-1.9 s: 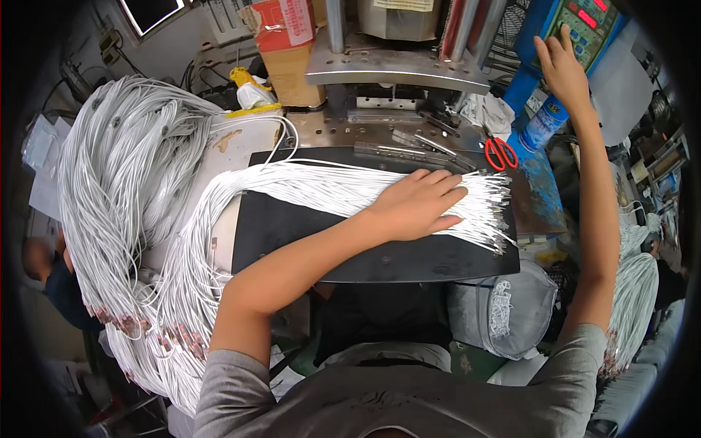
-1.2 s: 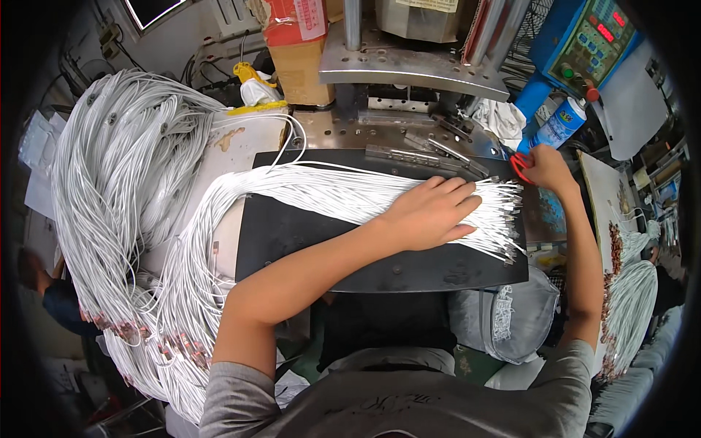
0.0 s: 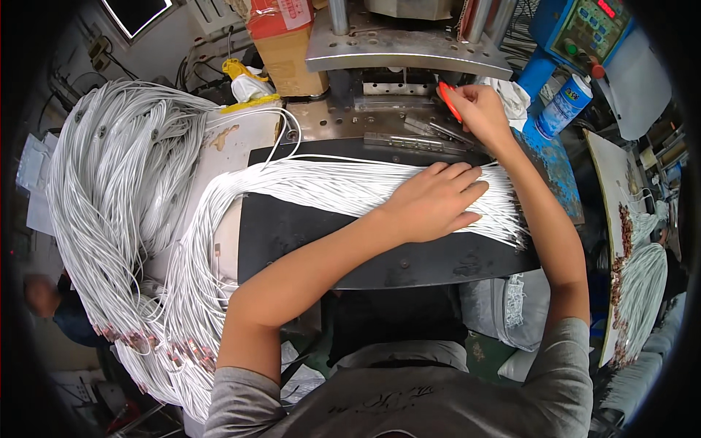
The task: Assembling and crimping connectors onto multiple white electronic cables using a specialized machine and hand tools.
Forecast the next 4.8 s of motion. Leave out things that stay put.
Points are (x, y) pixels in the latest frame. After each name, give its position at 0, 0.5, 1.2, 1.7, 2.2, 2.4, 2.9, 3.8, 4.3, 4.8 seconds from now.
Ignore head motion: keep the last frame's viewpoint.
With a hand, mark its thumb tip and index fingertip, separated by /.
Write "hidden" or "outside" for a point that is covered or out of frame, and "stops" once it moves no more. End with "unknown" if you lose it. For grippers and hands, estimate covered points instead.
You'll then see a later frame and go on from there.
red-handled scissors: (447, 99) (441, 94) (449, 108) (413, 93) (407, 92) (411, 95) (404, 98) (405, 99) (449, 128) (465, 131)
wrinkled white plastic lump: hidden hidden hidden hidden hidden hidden hidden (377, 88) (414, 93) (418, 93)
left hand: (474, 218)/(483, 186) (475, 218)/(483, 186) (474, 220)/(483, 188) (474, 219)/(484, 187) (476, 219)/(482, 188) (476, 219)/(481, 190) (475, 220)/(483, 187) (477, 219)/(484, 191) (472, 247)/(488, 236) (469, 248)/(486, 237)
right hand: (441, 90)/(453, 107) (436, 84)/(451, 104) (444, 103)/(462, 115) (417, 85)/(431, 84) (414, 84)/(427, 83) (414, 86)/(427, 84) (406, 91)/(423, 90) (404, 94)/(413, 93) (457, 104)/(449, 141) (476, 112)/(458, 145)

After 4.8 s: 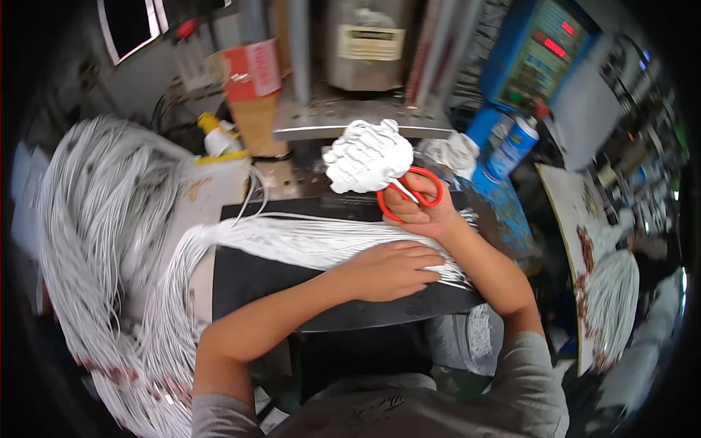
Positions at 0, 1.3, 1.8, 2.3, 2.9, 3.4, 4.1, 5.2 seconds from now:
red-handled scissors: (407, 191) (559, 193) (488, 208) (462, 170) stops
left hand: (421, 290)/(437, 278) (405, 289)/(425, 281) (414, 285)/(432, 273) (417, 289)/(432, 277) (418, 284)/(433, 273) (422, 286)/(438, 274) (423, 284)/(438, 273) (291, 334)/(317, 299)
right hand: (420, 171)/(404, 202) (560, 185)/(551, 194) (501, 204)/(502, 190) (514, 117)/(517, 116) (518, 81)/(524, 85) (520, 79)/(523, 81) (519, 79)/(524, 80) (443, 315)/(432, 285)

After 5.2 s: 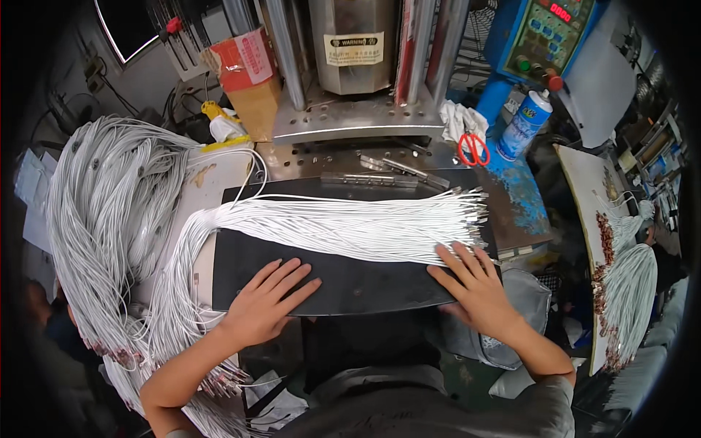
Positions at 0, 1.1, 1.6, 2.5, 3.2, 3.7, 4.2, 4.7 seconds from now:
left hand: (291, 318)/(316, 283) (319, 159)/(353, 156) (320, 160)/(345, 150) (350, 179)/(344, 147) (346, 180)/(341, 149) (350, 193)/(349, 170) (357, 227)/(357, 218) (359, 225)/(359, 219)
right hand: (449, 302)/(437, 269) (343, 242)/(323, 218) (345, 228)/(331, 212) (363, 171)/(366, 159) (354, 169)/(353, 159) (352, 178)/(357, 165) (330, 245)/(315, 204) (331, 246)/(316, 207)

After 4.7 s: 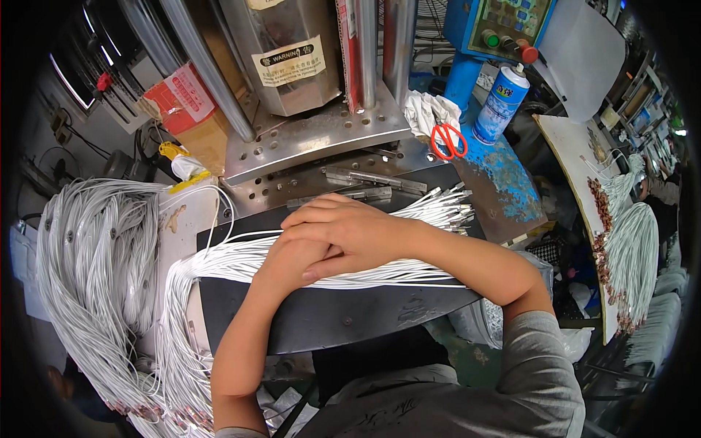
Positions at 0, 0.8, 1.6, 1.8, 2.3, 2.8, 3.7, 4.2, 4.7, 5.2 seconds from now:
left hand: (338, 247)/(338, 238) (339, 250)/(339, 235) (338, 249)/(338, 235) (337, 249)/(339, 235) (345, 246)/(346, 231) (356, 226)/(349, 219) (353, 228)/(346, 226) (353, 226)/(347, 225) (353, 226)/(347, 224) (314, 183)/(323, 178)

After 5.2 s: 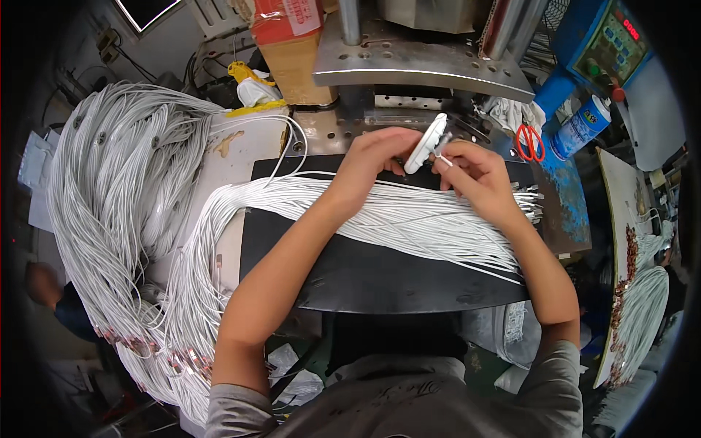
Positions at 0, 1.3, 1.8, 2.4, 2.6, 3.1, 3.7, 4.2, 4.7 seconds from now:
flat white plastic lump: (426, 143) (651, 240) hidden hidden hidden hidden hidden hidden hidden
metal connector fixture bar: (434, 147) (434, 147) (434, 147) (445, 152) (452, 152) (440, 122) hidden hidden hidden
left hand: (412, 139)/(418, 138) (457, 255)/(474, 241) (452, 262)/(472, 247) (500, 278)/(500, 261) (502, 278)/(503, 262) (502, 275)/(506, 262) (504, 273)/(504, 262) (504, 273)/(506, 262) (376, 319)/(408, 282)
right hand: (441, 165)/(434, 153) (656, 254)/(657, 243) (633, 159)/(637, 162) (499, 179)/(503, 173) (495, 168)/(500, 160) (487, 141)/(482, 144) (486, 73)/(475, 63) (476, 94)/(473, 82) (498, 294)/(493, 264)

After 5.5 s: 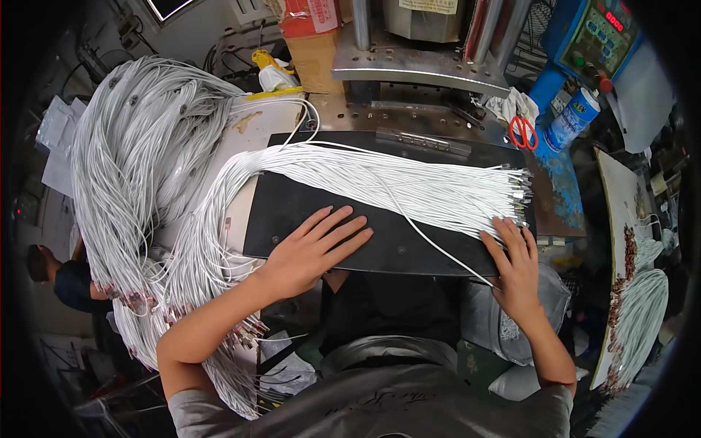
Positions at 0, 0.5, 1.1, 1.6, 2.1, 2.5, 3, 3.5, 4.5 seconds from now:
right hand: (495, 276)/(484, 235) (492, 279)/(485, 236) (438, 232)/(427, 173) (471, 212)/(473, 199) (478, 228)/(484, 218) (514, 305)/(521, 292) (422, 410)/(424, 399) (443, 406)/(442, 398) (441, 185)/(442, 180)

